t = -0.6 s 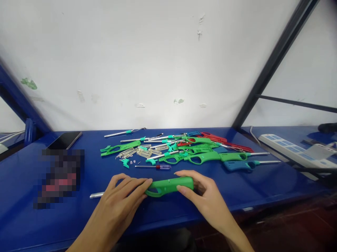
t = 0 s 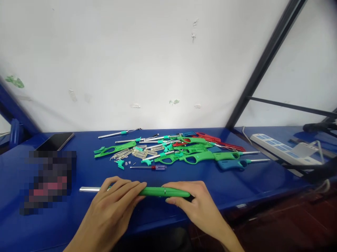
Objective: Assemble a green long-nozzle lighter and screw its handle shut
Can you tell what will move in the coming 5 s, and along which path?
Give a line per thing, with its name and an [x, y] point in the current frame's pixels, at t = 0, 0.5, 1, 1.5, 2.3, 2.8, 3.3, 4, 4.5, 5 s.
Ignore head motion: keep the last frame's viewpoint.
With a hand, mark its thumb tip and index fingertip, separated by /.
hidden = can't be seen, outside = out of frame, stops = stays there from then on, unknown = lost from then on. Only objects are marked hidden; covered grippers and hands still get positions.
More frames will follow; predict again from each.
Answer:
green long-nozzle lighter: [150, 191] [148, 188] [149, 195] [148, 198] [155, 186] [151, 189] [153, 191] [155, 196] [153, 199] [149, 203]
left hand: [141, 192]/[149, 184] [123, 186]/[129, 182] [133, 195]/[138, 195] [128, 202]/[132, 213] unknown
right hand: [164, 200]/[160, 191] [169, 194]/[165, 189] [169, 198]/[164, 192] [167, 202]/[164, 192] [175, 183]/[169, 178] [168, 197]/[166, 184] [173, 188]/[168, 188] [175, 192]/[172, 196] [173, 195]/[174, 206] [166, 207]/[166, 213]

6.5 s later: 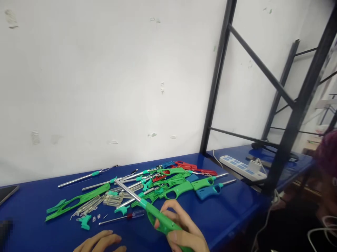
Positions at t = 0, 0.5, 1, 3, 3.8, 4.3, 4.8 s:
green long-nozzle lighter: [154, 213] [159, 211] [154, 214] [148, 247] [132, 241] stops
screwdriver with red and clear handle: [128, 216] [128, 216] [128, 216] [128, 216] [131, 218] [129, 220] [180, 197]
right hand: [169, 240]/[162, 215] [174, 226]/[171, 214] [174, 226]/[170, 205] outside/[170, 248] [136, 209]/[138, 214] [133, 217]/[138, 219] [180, 181]/[178, 176]

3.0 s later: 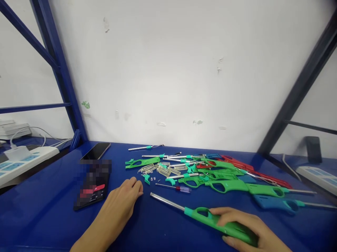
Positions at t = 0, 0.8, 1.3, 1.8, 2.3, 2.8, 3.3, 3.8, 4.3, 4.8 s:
green long-nozzle lighter: [203, 216] [196, 204] [196, 204] [196, 204] [196, 204] [196, 204] [198, 201] [194, 202] [190, 204] [184, 205]
screwdriver with red and clear handle: [177, 188] [179, 186] [178, 187] [243, 187] [268, 192] [264, 192] [263, 188] [257, 188] [245, 191] [239, 195]
left hand: [137, 188]/[139, 196] [158, 192]/[158, 195] [167, 202]/[168, 203] [191, 204]/[194, 202] [223, 209]/[233, 209] [224, 209]/[233, 210] [223, 205]/[228, 197] [223, 205]/[229, 199] [219, 208]/[231, 209] [214, 209]/[227, 210]
right hand: [222, 236]/[217, 227] [183, 181]/[185, 186] [181, 186]/[185, 189] [244, 171]/[237, 165] [272, 180]/[266, 171] [266, 179]/[262, 170] [258, 180]/[255, 171] [250, 181]/[244, 169] [240, 184]/[234, 175] [237, 188]/[230, 178]

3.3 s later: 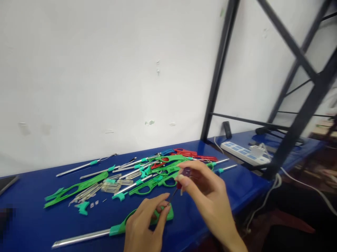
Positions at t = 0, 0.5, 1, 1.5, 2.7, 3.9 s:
green long-nozzle lighter: [122, 227] [127, 225] [126, 228] [115, 235] [116, 236] [114, 239]
screwdriver with red and clear handle: [180, 185] [177, 185] [173, 190] [169, 195] [167, 197] [169, 205]
left hand: [166, 206]/[170, 196] [169, 204]/[174, 195] [168, 208]/[177, 203] [163, 211]/[173, 207] [163, 219]/[171, 198] [165, 217]/[171, 217]
right hand: [180, 176]/[177, 169] [177, 178]/[170, 169] [173, 182]/[166, 177] [170, 188]/[163, 181] [167, 190]/[162, 184] [159, 196]/[176, 201]

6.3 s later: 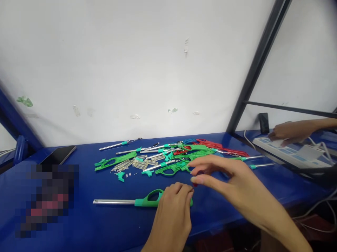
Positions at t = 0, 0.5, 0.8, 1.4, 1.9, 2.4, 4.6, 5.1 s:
green long-nozzle lighter: [147, 201] [149, 200] [149, 200] [148, 201] [147, 202] [146, 200] [210, 151] [233, 165]
screwdriver with red and clear handle: [195, 183] [196, 181] [194, 181] [193, 184] [196, 180] [200, 179] [186, 181] [186, 181]
left hand: [187, 192]/[196, 197] [188, 193]/[197, 196] [186, 192]/[195, 197] [186, 193]/[196, 195] [187, 195]/[195, 191] [187, 194]/[196, 193] [135, 203]/[141, 190] unknown
right hand: [192, 176]/[189, 171] [192, 170]/[193, 173] [196, 176]/[188, 172] [195, 179]/[188, 183] [188, 176]/[186, 172] [190, 171]/[195, 177] [213, 161]/[211, 154] unknown

